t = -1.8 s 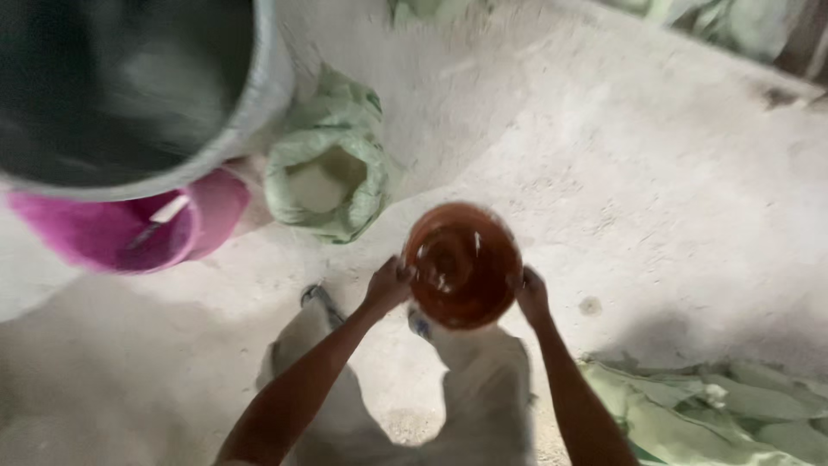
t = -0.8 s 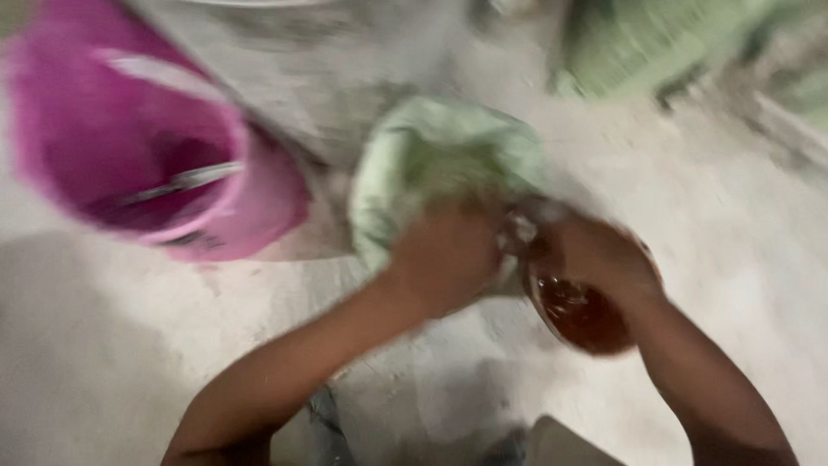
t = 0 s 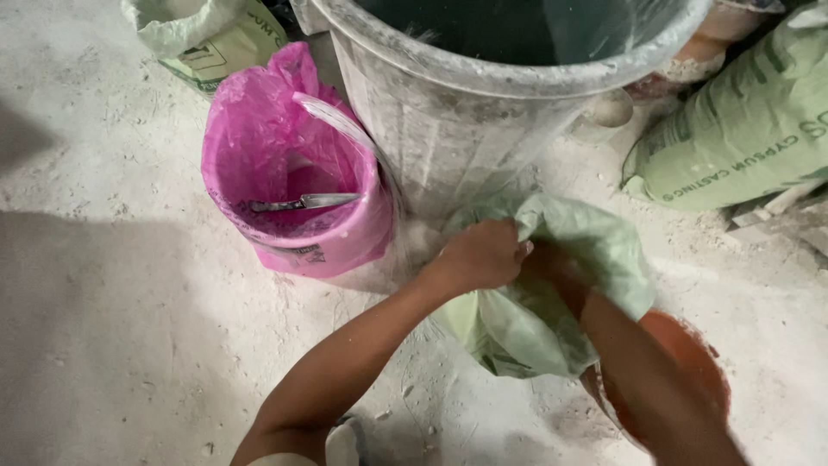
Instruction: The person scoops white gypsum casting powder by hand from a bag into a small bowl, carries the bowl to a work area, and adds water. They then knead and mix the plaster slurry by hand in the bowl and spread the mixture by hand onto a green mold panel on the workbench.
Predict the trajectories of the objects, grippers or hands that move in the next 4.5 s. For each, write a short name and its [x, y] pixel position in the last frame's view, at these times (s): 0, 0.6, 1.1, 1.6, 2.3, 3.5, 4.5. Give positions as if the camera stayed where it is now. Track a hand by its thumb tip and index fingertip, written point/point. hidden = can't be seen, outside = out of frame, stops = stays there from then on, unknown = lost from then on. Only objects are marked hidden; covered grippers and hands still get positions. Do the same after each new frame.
open green gypsum powder bag: [543, 285] [554, 287] [560, 250] [572, 246] [585, 265] [597, 285] [569, 256]
left hand: [524, 250]/[503, 245] [510, 246]/[499, 232] [536, 220]/[523, 192] [536, 219]/[533, 186] [544, 224]/[536, 186] [624, 228]/[609, 200] [563, 187]/[542, 186]
right hand: [503, 264]/[514, 267] [506, 316]/[507, 320] [525, 302]/[529, 303] [535, 265]/[538, 265] [526, 268]/[508, 260] [667, 357]/[659, 350] [497, 256]/[506, 260]

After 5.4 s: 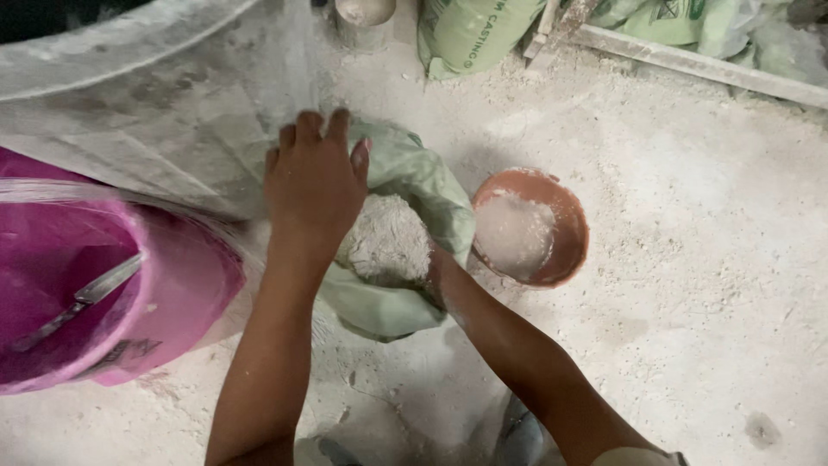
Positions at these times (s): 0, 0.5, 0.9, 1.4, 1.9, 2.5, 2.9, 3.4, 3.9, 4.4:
left hand: [366, 144]/[341, 112] [441, 161]/[423, 119] [414, 164]/[390, 129] [355, 157]/[335, 160] [351, 151]/[335, 158] [368, 134]/[339, 103] [407, 128]/[386, 110] [401, 142]/[379, 127] [357, 154]/[333, 157] [378, 150]/[359, 158]
right hand: [366, 205]/[340, 210] [519, 198]/[511, 186] unknown

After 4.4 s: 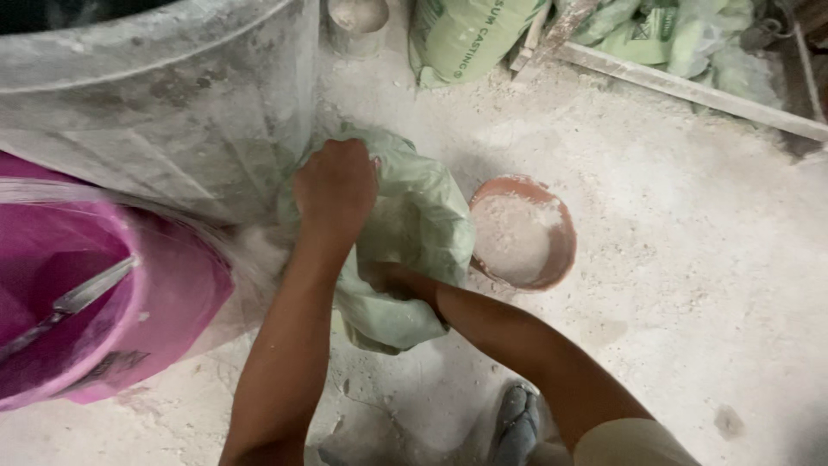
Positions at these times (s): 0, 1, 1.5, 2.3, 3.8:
left hand: [375, 164]/[355, 171] [421, 160]/[405, 125] [379, 164]/[364, 125] [322, 234]/[291, 159] [428, 206]/[414, 181]
right hand: [351, 297]/[351, 290] [511, 210]/[511, 190] [520, 200]/[515, 180] [362, 256]/[358, 244] [525, 170]/[498, 172]

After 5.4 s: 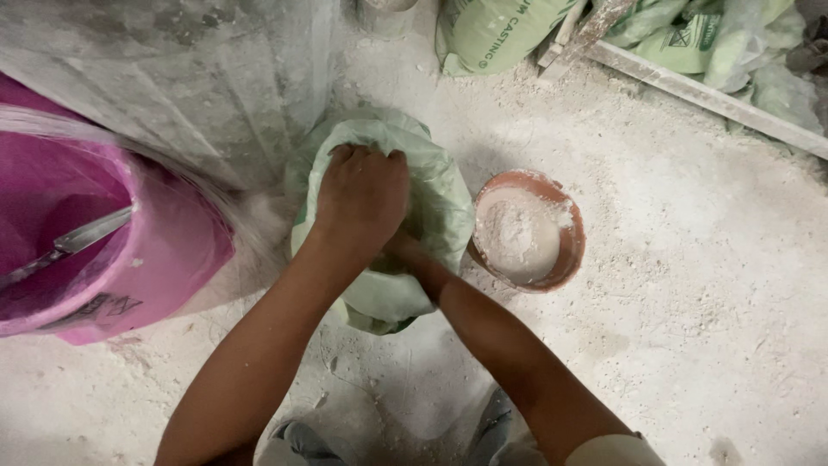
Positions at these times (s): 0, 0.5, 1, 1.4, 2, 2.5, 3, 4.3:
open green gypsum powder bag: [384, 223] [384, 222] [377, 221] [377, 219] [387, 220] [391, 222] [387, 221] [376, 197]
left hand: [388, 177]/[387, 178] [401, 181]/[388, 180] [413, 189]/[399, 178] [425, 191]/[412, 179] [419, 171]/[409, 167] [414, 187]/[399, 176] [432, 200]/[417, 186] [457, 265]/[451, 221]
right hand: [357, 251]/[356, 252] [349, 263]/[345, 271] [523, 192]/[516, 200] [520, 213]/[519, 220] [490, 178]/[488, 167] [348, 260]/[347, 240] [417, 234]/[408, 223] [535, 224]/[532, 201]

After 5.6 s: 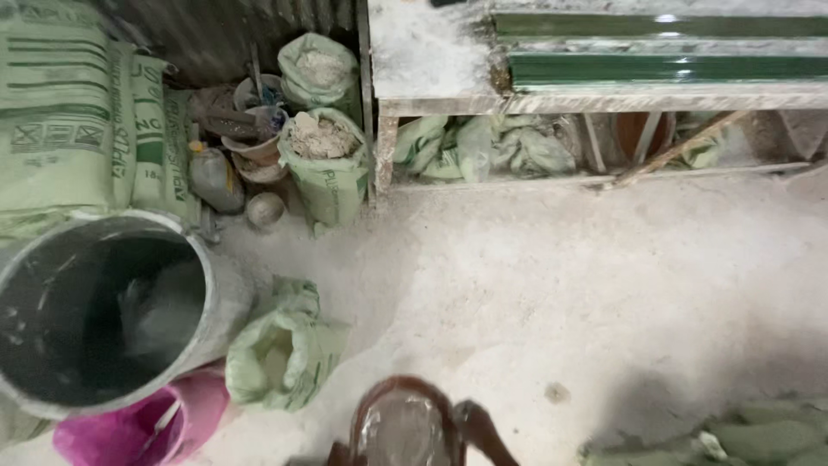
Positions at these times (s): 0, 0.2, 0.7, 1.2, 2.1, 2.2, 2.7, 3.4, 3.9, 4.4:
orange-brown plastic bowl: [406, 434] [435, 414] [453, 253] [418, 98] [399, 56] [398, 51] [396, 33] [396, 33] [396, 33] hidden
left hand: [371, 433]/[356, 428] [390, 417]/[375, 405] [410, 276]/[396, 271] [376, 139]/[364, 140] [405, 108]/[397, 119] [404, 111]/[391, 116] [381, 161]/[369, 165] [381, 212]/[372, 222] [311, 278]/[302, 290] [143, 338]/[147, 357]
right hand: [444, 403]/[450, 403] [481, 373]/[483, 376] [504, 220]/[506, 220] [474, 82]/[472, 75] [403, 30]/[405, 25] [401, 22]/[401, 20] [417, 61]/[404, 48] [378, 163]/[369, 168] [297, 229]/[289, 234] [190, 248]/[185, 251]

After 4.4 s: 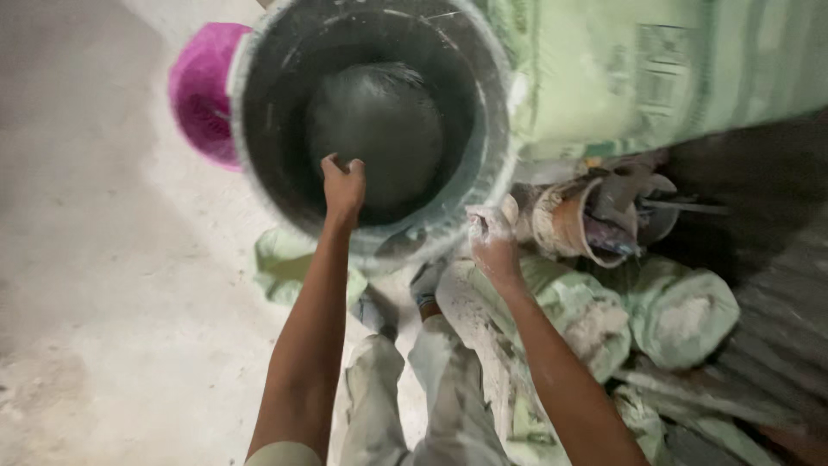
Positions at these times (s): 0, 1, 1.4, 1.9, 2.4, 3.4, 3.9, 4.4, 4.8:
bunch of white fiber strands: [373, 129] [377, 141] [393, 129] [389, 121] [387, 142] [387, 158] [401, 152] [406, 154] [373, 206]
left hand: [358, 155]/[335, 149] [386, 157]/[379, 158] [378, 166]/[375, 155] [368, 173]/[368, 143] [366, 171]/[356, 150] [362, 201]/[364, 189] [375, 187]/[374, 172] [380, 180]/[380, 156] [385, 192]/[385, 167]
right hand: [473, 218]/[470, 209] [468, 239]/[462, 225] [455, 201]/[452, 197] [453, 206]/[458, 201] [451, 213]/[461, 202] [453, 214]/[460, 204] [454, 211]/[461, 201] [456, 208]/[453, 200] [450, 205]/[457, 193]

